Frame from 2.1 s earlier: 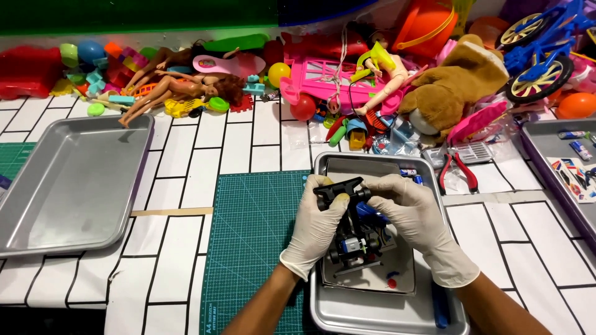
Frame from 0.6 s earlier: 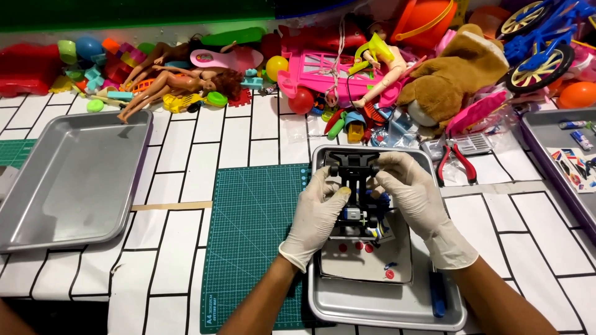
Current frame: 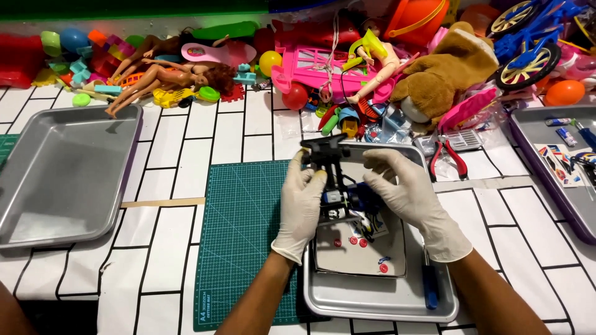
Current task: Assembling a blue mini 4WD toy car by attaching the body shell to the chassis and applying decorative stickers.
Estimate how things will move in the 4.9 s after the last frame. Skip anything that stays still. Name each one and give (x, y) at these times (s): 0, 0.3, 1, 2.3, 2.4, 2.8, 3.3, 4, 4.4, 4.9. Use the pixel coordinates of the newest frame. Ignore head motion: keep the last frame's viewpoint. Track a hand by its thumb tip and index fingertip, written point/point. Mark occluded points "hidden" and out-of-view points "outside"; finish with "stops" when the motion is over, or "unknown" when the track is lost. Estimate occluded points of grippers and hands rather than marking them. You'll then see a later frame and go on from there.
black toy car chassis: (332, 179) (305, 175) (332, 181) (330, 183) (330, 182) (324, 189) (332, 216) (351, 270) stops
blue car body shell: (359, 196) (353, 197) (353, 179) (336, 176) (336, 175) (334, 183) (373, 189) (322, 217) (342, 272) (367, 321)
left hand: (326, 174)/(307, 149) (302, 169)/(288, 149) (340, 184)/(324, 158) (331, 174)/(310, 158) (332, 173)/(312, 158) (336, 173)/(321, 169) (345, 187)/(336, 163) (353, 186)/(350, 184) (357, 201)/(353, 200) (370, 247)/(368, 227)
right hand: (364, 177)/(363, 157) (358, 211)/(357, 181) (354, 191)/(355, 157) (346, 196)/(342, 161) (343, 196)/(341, 161) (344, 203)/(350, 162) (387, 186)/(400, 154) (384, 246)/(384, 233) (384, 263)/(388, 255) (403, 230)/(404, 215)

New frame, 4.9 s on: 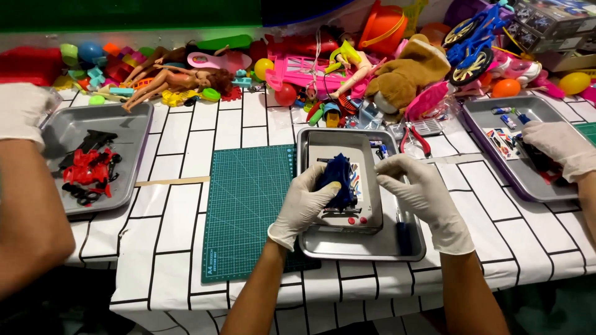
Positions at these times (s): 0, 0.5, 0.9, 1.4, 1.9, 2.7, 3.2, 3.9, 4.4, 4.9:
blue car body shell: (337, 181) (342, 197) (343, 197) (343, 200) (342, 201) (344, 202) (340, 194) (341, 195) (328, 178) (393, 169)
left hand: (347, 187)/(345, 173) (350, 208)/(355, 193) (350, 208)/(355, 191) (352, 209)/(357, 191) (349, 208)/(358, 192) (351, 210)/(361, 191) (348, 202)/(354, 179) (347, 194)/(342, 160) (333, 178)/(313, 146) (337, 170)/(334, 149)
right hand: (374, 182)/(374, 171) (355, 180)/(354, 170) (359, 181)/(355, 173) (357, 189)/(357, 178) (357, 191)/(355, 182) (363, 190)/(359, 188) (366, 179)/(360, 161) (343, 186)/(346, 170) (328, 215)/(341, 162) (381, 191)/(400, 160)

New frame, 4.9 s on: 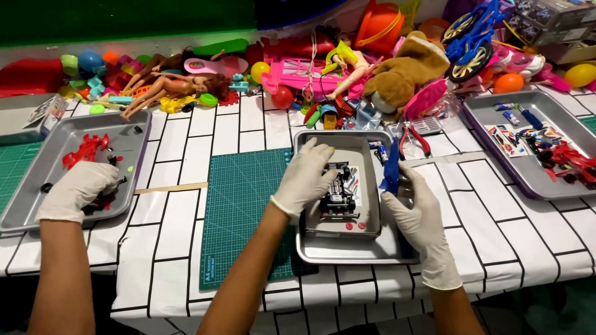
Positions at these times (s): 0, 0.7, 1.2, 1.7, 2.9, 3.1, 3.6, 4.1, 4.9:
black toy car chassis: (338, 191) (336, 180) (289, 170) (249, 162) (298, 150) (307, 147) (271, 127) (264, 127) (249, 142)
blue car body shell: (391, 170) (371, 183) (339, 179) (335, 183) (329, 179) (329, 175) (297, 155) (300, 156) (310, 161)
left hand: (335, 173)/(332, 152) (329, 169)/(329, 151) (319, 163)/(326, 146) (316, 161)/(324, 153) (320, 163)/(314, 152) (336, 173)/(332, 165) (311, 157)/(304, 155) (315, 157)/(308, 156) (325, 163)/(314, 157)
right hand: (380, 193)/(398, 161) (367, 207)/(377, 169) (345, 208)/(343, 169) (341, 212)/(339, 173) (342, 212)/(344, 178) (343, 210)/(345, 174) (363, 190)/(353, 176) (351, 190)/(351, 186) (337, 170)/(333, 169)

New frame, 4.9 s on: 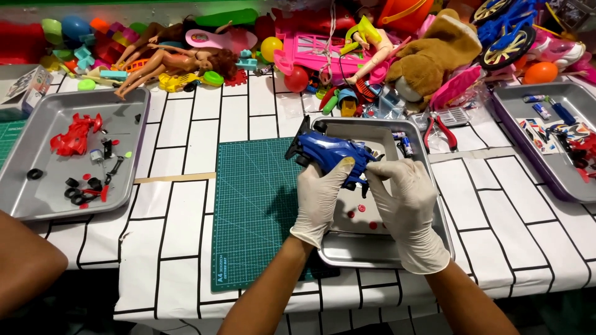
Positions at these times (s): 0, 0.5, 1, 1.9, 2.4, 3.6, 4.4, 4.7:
black toy car chassis: (332, 161) (334, 162) (338, 160) (336, 159) (334, 159) (335, 160) (307, 149) (311, 149)
blue car body shell: (335, 154) (337, 155) (342, 154) (339, 154) (338, 155) (338, 156) (310, 144) (314, 145)
left hand: (354, 158)/(338, 149) (359, 159)/(343, 146) (363, 161)/(336, 147) (358, 157)/(341, 143) (348, 153)/(339, 145) (355, 157)/(343, 148) (327, 148)/(316, 146) (328, 149)/(320, 140)
right hand: (368, 168)/(366, 167) (371, 168)/(374, 165) (370, 169)/(405, 134) (371, 172)/(398, 154) (371, 176)/(377, 162) (373, 173)/(378, 163) (344, 193)/(344, 180) (351, 189)/(349, 178)

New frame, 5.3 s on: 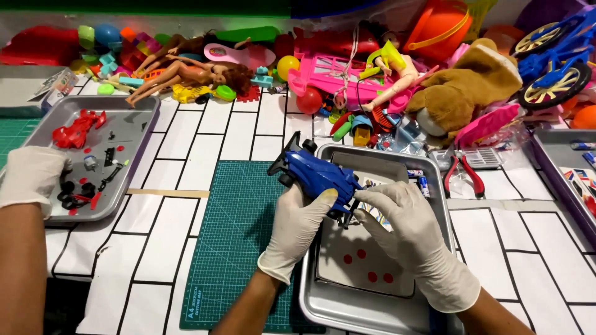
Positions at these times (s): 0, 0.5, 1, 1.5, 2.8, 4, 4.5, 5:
black toy car chassis: (317, 184) (323, 184) (326, 185) (300, 177) (324, 189) (307, 184) (338, 195) (356, 206)
blue car body shell: (321, 180) (329, 180) (333, 181) (306, 173) (367, 179) (334, 183) stops
small black plastic clip: hidden hidden hidden (350, 221) (365, 232) (355, 220) (392, 169) (354, 202)
left hand: (340, 192)/(326, 170) (346, 197)/(330, 174) (345, 200)/(341, 186) (316, 181)/(319, 177) (327, 186)/(335, 182) (279, 173)/(314, 161) (339, 212)/(342, 211) (356, 222)/(369, 196)
right hand: (359, 211)/(354, 194) (363, 205)/(358, 200) (369, 203)/(367, 198) (375, 220)/(372, 219) (396, 190)/(398, 170) (355, 227)/(348, 220) (396, 179)/(395, 170) (365, 207)/(360, 203)

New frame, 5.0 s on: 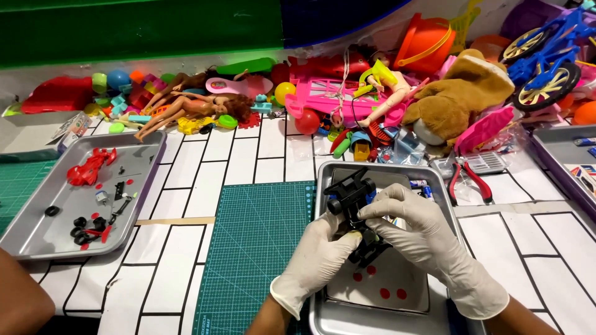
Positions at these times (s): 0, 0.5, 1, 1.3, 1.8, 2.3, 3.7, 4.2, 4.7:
black toy car chassis: (359, 219) (359, 219) (355, 216) (356, 217) (357, 215) (358, 219) (330, 200) stops
blue car body shell: (370, 196) (370, 196) (370, 196) (370, 196) (370, 196) (370, 196) (347, 208) (343, 211) (342, 204)
left hand: (360, 234)/(371, 208) (359, 222)/(371, 206) (352, 216)/(360, 202) (352, 215)/(361, 201) (350, 214)/(360, 204) (355, 220)/(362, 204) (340, 205)/(335, 180) (336, 215)/(347, 193) (345, 212)/(340, 188)
right hand: (369, 220)/(362, 216) (369, 219)/(372, 202) (369, 216)/(366, 200) (371, 214)/(366, 201) (376, 210)/(393, 197) (373, 210)/(386, 205) (359, 235)/(361, 187) (358, 237)/(358, 190) (353, 252)/(357, 188)

